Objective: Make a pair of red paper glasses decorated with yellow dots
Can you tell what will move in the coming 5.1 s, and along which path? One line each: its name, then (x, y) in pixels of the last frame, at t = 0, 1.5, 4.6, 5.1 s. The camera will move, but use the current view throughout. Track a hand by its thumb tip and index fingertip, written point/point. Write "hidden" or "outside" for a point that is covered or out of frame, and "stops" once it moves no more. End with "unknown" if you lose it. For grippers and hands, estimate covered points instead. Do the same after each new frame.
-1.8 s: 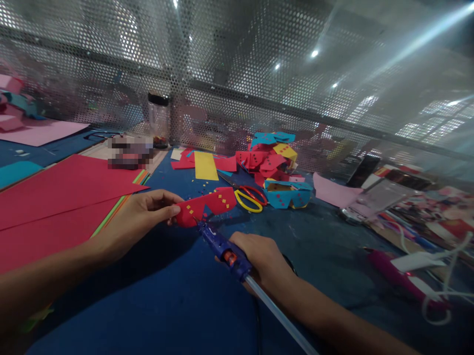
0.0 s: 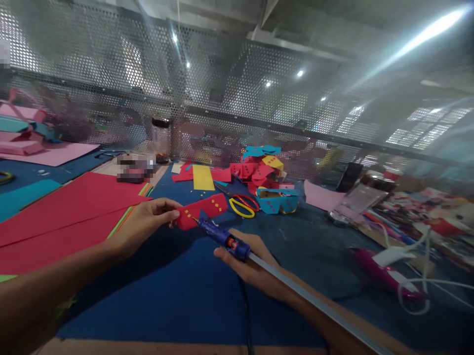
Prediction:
blue hot glue gun: (225, 240) (246, 223) (242, 220) (242, 220)
right hand: (216, 250)/(235, 256) (228, 230)/(237, 239) (235, 224)/(237, 234) (235, 224)/(237, 234)

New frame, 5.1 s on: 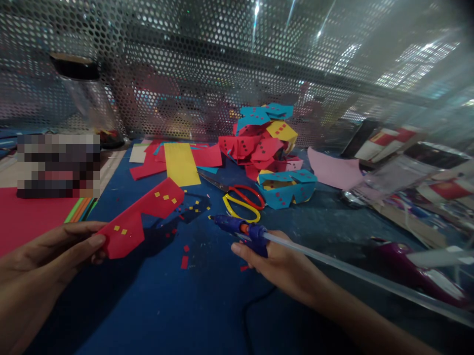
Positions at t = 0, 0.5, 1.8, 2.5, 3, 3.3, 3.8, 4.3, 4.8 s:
red paper glasses with yellow dots: hidden (145, 212) (151, 218) (152, 222) stops
blue hot glue gun: (243, 233) (250, 241) (186, 279) (184, 286) (184, 286) (185, 284) (193, 279) (191, 274) (190, 275)
right hand: (233, 243)/(238, 253) (235, 252)/(241, 253) (182, 285)/(198, 284) (187, 287)/(192, 288) (186, 285)/(192, 285) (189, 284)/(194, 286) (193, 282)/(199, 283) (195, 283)/(194, 286) (198, 285)/(195, 286)

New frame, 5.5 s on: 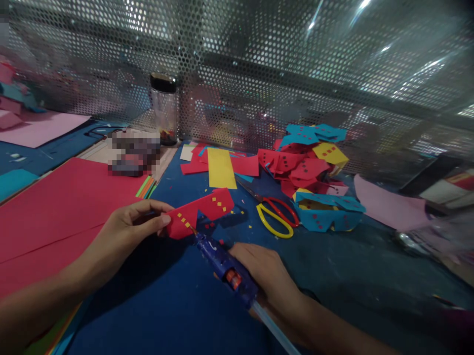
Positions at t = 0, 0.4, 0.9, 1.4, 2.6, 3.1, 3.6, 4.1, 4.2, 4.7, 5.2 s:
blue hot glue gun: (226, 267) (226, 267) (226, 267) (226, 268) (226, 268) (236, 272) (284, 258) (320, 245) (329, 247) (337, 243) (359, 249)
right hand: (229, 278)/(227, 277) (230, 275)/(226, 276) (227, 275)/(226, 277) (228, 275)/(227, 279) (225, 275)/(227, 278) (230, 270)/(234, 274) (260, 267)/(263, 262) (295, 252)/(281, 249) (300, 252)/(282, 245) (308, 270)/(290, 241) (329, 311)/(304, 242)

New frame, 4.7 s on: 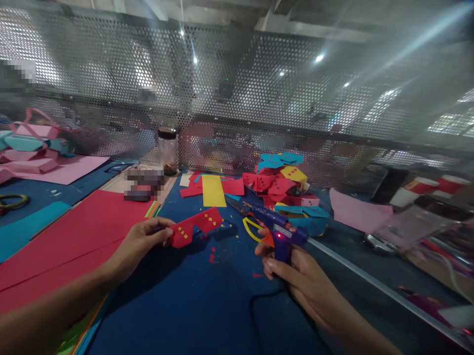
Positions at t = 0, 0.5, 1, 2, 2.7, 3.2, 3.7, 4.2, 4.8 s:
red paper glasses with yellow dots: (194, 225) (193, 226) (194, 227) hidden hidden (193, 228) (197, 232) (200, 237) (203, 243)
blue hot glue gun: (278, 231) (279, 228) (282, 228) (337, 269) (335, 268) (333, 271) stops
right hand: (267, 254)/(259, 238) (275, 274)/(262, 234) (276, 273)/(262, 241) (351, 293)/(347, 269) (350, 291)/(346, 270) (351, 291)/(349, 273) (280, 255)/(272, 256) (244, 242)/(240, 244) (231, 250)/(229, 240)

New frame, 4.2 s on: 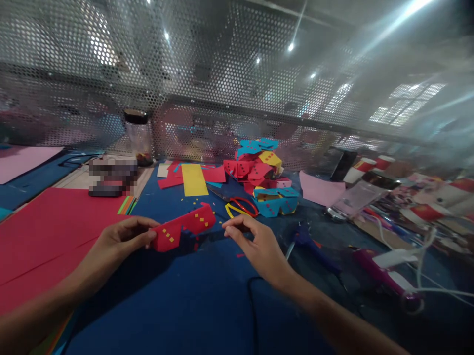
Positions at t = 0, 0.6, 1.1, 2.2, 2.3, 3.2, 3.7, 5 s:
red paper glasses with yellow dots: (183, 227) (186, 232) (187, 236) (189, 234) (189, 234) (188, 237) (184, 243) (201, 225)
left hand: (158, 230)/(160, 230) (158, 234)/(160, 233) (162, 237)/(162, 236) (165, 236)/(163, 237) (165, 236)/(163, 237) (157, 229)/(159, 228) (156, 228)/(163, 225) (209, 221)/(210, 228)
right hand: (227, 226)/(223, 228) (215, 235)/(212, 226) (211, 239)/(212, 236) (221, 223)/(217, 235) (221, 222)/(220, 238) (212, 241)/(217, 241) (209, 249)/(215, 249) (215, 215)/(216, 218)

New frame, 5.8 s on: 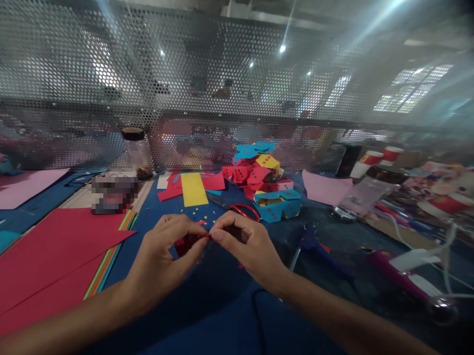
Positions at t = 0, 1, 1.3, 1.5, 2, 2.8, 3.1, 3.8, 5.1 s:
left hand: (205, 236)/(206, 242) (205, 236)/(209, 242) (203, 237)/(209, 244) (203, 237)/(208, 244) (203, 237)/(208, 244) (205, 238)/(207, 242) (200, 235)/(202, 246) (199, 230)/(200, 243) (178, 207)/(182, 217)
right hand: (211, 231)/(212, 236) (216, 238)/(211, 235) (214, 238)/(212, 233) (214, 238)/(211, 234) (213, 238)/(211, 234) (213, 233)/(216, 237) (211, 230)/(216, 235) (212, 229)/(214, 233) (215, 241)/(215, 248)

